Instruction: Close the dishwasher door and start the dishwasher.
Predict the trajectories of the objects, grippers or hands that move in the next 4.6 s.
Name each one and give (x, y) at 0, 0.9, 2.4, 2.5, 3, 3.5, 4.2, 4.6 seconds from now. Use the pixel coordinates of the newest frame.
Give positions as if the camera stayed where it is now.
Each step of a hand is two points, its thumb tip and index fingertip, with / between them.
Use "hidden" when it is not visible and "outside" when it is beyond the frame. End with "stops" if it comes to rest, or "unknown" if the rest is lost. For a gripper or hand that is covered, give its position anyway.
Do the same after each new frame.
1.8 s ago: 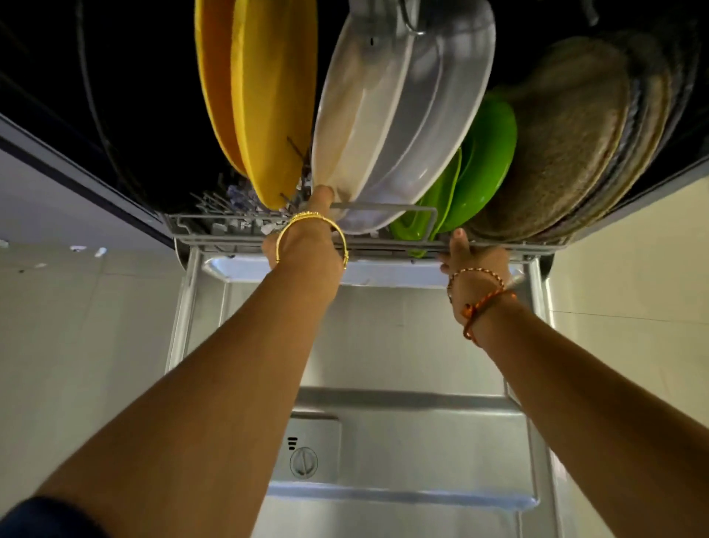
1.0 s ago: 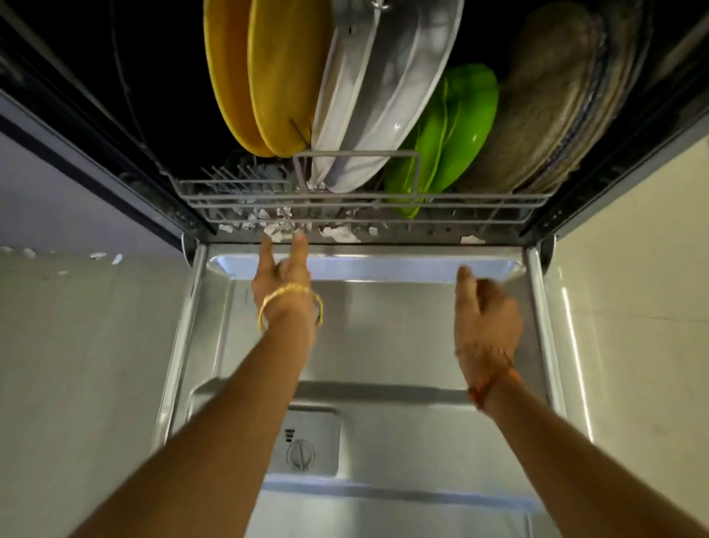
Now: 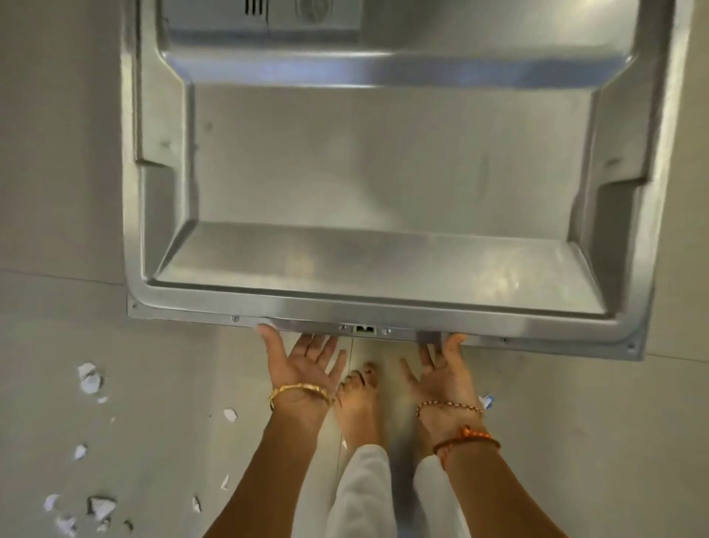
steel dishwasher door: (388, 155) outside hidden hidden hidden hidden hidden hidden

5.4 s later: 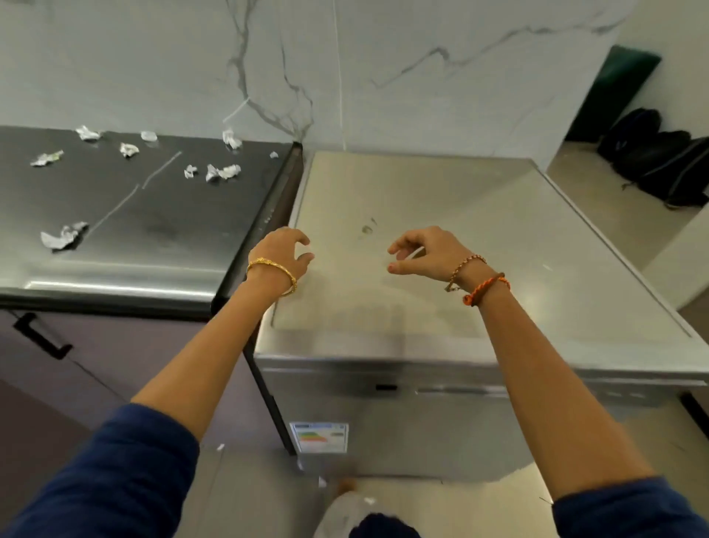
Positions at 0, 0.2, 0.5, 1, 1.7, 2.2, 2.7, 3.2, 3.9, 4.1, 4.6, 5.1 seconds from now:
left hand: (312, 250)/(306, 238) (281, 222)/(271, 208) (257, 185)/(242, 158) (268, 180)/(252, 160) (267, 179)/(255, 171) (281, 203)/(294, 197) (338, 373)/(324, 316) (306, 397)/(319, 320) (307, 392)/(317, 321) (306, 391)/(317, 320) (334, 349)/(320, 316) (332, 343)/(319, 319)
right hand: (386, 267)/(388, 253) (336, 202)/(337, 187) (305, 135)/(317, 92) (290, 62)/(291, 23) (276, 49)/(279, 47) (332, 198)/(330, 190) (382, 346)/(399, 296) (389, 427)/(403, 328) (398, 416)/(405, 324) (398, 416)/(404, 323) (413, 414)/(405, 326) (430, 399)/(407, 322)

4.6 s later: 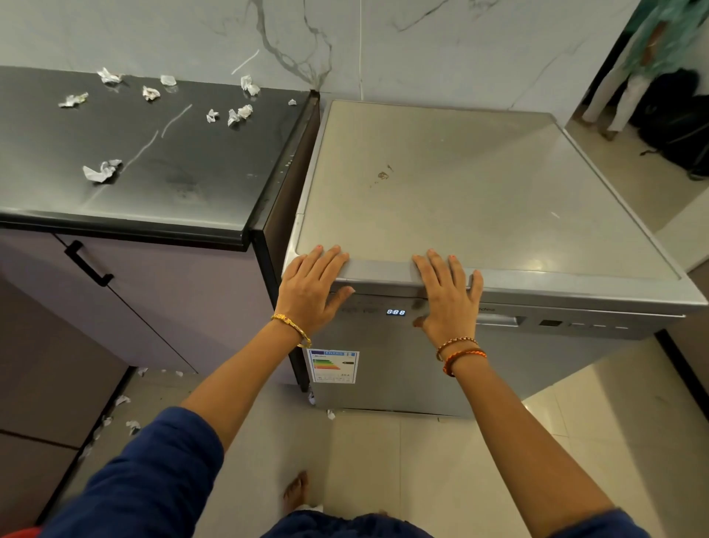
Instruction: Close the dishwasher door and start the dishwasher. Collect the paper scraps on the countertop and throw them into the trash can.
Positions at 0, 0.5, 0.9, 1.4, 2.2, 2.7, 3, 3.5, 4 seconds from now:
large crumpled paper scrap: (102, 171) (102, 171) (102, 171) (102, 171) (102, 171) (116, 134) (145, 146) (150, 123) (147, 126)
small twisted paper scrap: (212, 115) (212, 115) (212, 115) (212, 115) (212, 115) (212, 115) (212, 115) (207, 117) (148, 112)
left hand: (356, 281)/(342, 253) (354, 275)/(341, 257) (353, 274)/(341, 258) (314, 276)/(303, 267) (39, 170)/(43, 168) (74, 134)/(105, 136) (129, 116)/(148, 120) (144, 100)/(153, 101) (145, 102)/(150, 103)
right hand: (422, 346)/(420, 267) (438, 334)/(421, 264) (438, 331)/(423, 264) (394, 272)/(381, 247) (106, 192)/(109, 160) (103, 132)/(102, 125) (134, 107)/(146, 101) (206, 126)/(198, 122) (191, 89)/(199, 84)

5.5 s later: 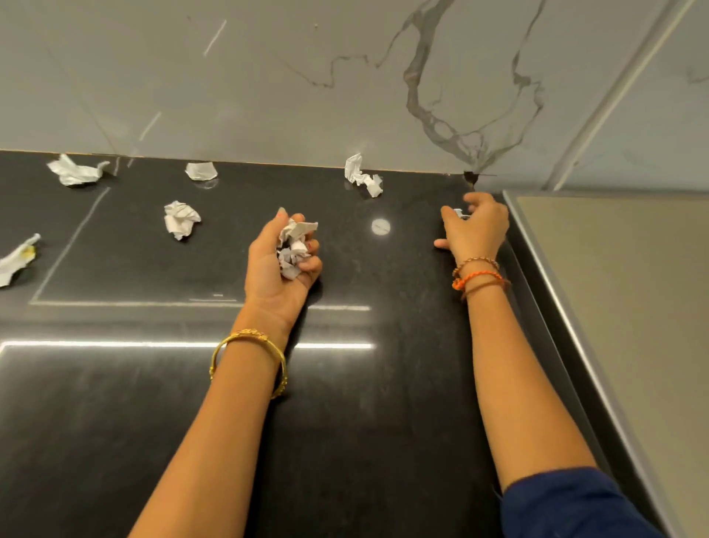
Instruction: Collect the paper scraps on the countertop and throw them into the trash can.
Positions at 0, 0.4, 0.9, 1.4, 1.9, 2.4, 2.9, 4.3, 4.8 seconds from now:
tiny paper scrap: (461, 214) (301, 208) hidden hidden hidden hidden hidden hidden hidden
crinkled paper scrap: (362, 175) (362, 175) (353, 169) (355, 195) (254, 193) hidden hidden hidden hidden
small flat paper scrap: (201, 171) (201, 171) (201, 171) (201, 171) (201, 171) (201, 171) (203, 228) hidden hidden
jagged crumpled paper scrap: (76, 171) (76, 171) (76, 171) (76, 171) (76, 171) (76, 171) (76, 171) outside hidden
bunch of crumpled paper scraps: (295, 249) (301, 220) (283, 215) (273, 213) (251, 215) (107, 223) (66, 245) outside outside
left hand: (287, 210)/(299, 219) (280, 184)/(312, 187) (277, 186)/(297, 188) (261, 188)/(285, 183) (231, 183)/(264, 172) (76, 190)/(94, 180) (29, 213)/(55, 198) outside outside
right hand: (448, 206)/(457, 197) (306, 202)/(306, 185) (351, 159)/(349, 142) (361, 195)/(342, 182) (238, 191)/(230, 179) (188, 203)/(201, 160) (187, 231)/(168, 222) outside (56, 299)/(51, 279)

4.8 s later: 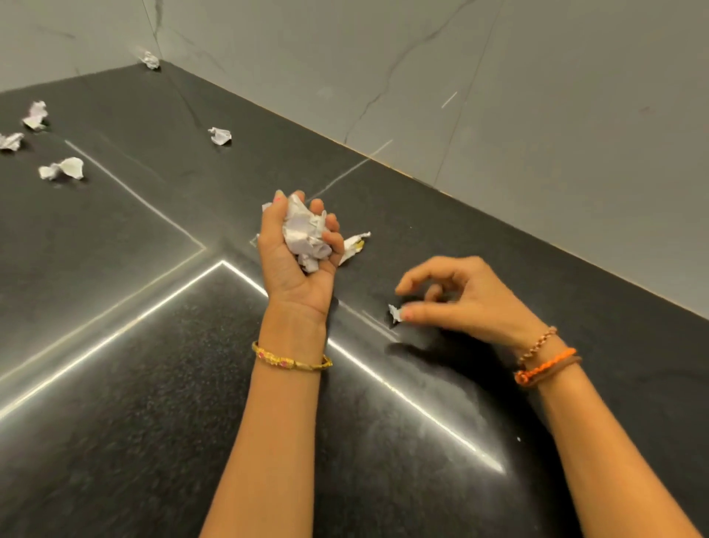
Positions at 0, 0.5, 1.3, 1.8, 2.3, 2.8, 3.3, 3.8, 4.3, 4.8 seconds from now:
paper scrap with yellow mark: (353, 246) (364, 251) (382, 259) (353, 309) (375, 360) (183, 278) outside outside outside hidden
small crumpled paper scrap: (219, 135) (219, 135) (219, 135) (219, 135) (219, 135) (219, 135) (219, 135) (217, 132) (44, 140) hidden
two-lobed paper scrap: (62, 169) (62, 169) (62, 169) (62, 169) (62, 169) (62, 169) (62, 169) (62, 169) (62, 169) (82, 203)
bunch of crumpled paper scraps: (305, 233) (326, 243) (310, 247) (269, 276) (249, 435) (95, 323) outside outside outside outside
left hand: (288, 193)/(308, 196) (314, 199)/(333, 202) (289, 208)/(309, 209) (243, 233)/(264, 235) (241, 359)/(268, 377) (106, 269)/(117, 279) outside outside outside outside
right hand: (388, 318)/(397, 299) (330, 230)/(326, 229) (378, 253)/(371, 244) (352, 319)/(342, 298) (380, 362)/(378, 333) (187, 280)/(164, 256) outside (193, 145)/(201, 121) outside/(48, 144) (49, 191)/(55, 198)

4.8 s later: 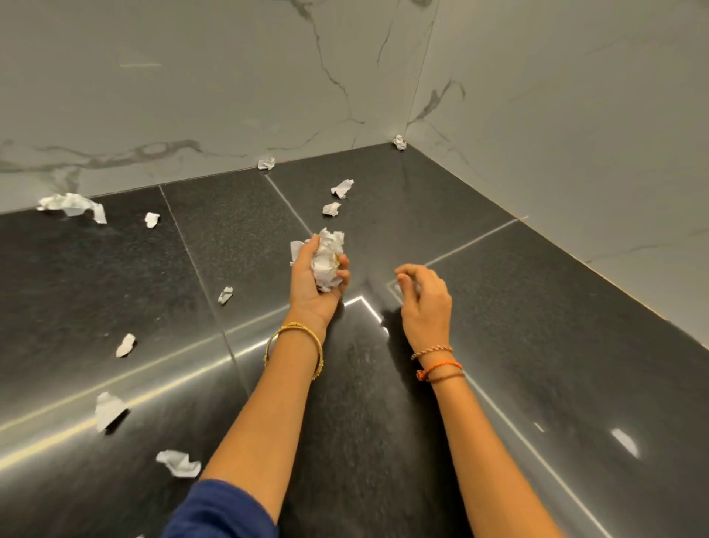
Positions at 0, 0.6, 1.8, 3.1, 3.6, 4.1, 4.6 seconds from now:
curled paper scrap: (178, 464) (178, 464) (266, 491) hidden hidden hidden hidden
bunch of crumpled paper scraps: (325, 260) (125, 410) outside outside outside hidden hidden
left hand: (322, 239)/(329, 239) (113, 362)/(122, 362) outside outside outside outside outside
right hand: (403, 275)/(396, 277) (218, 435)/(204, 410) (254, 450)/(249, 479) outside outside unknown

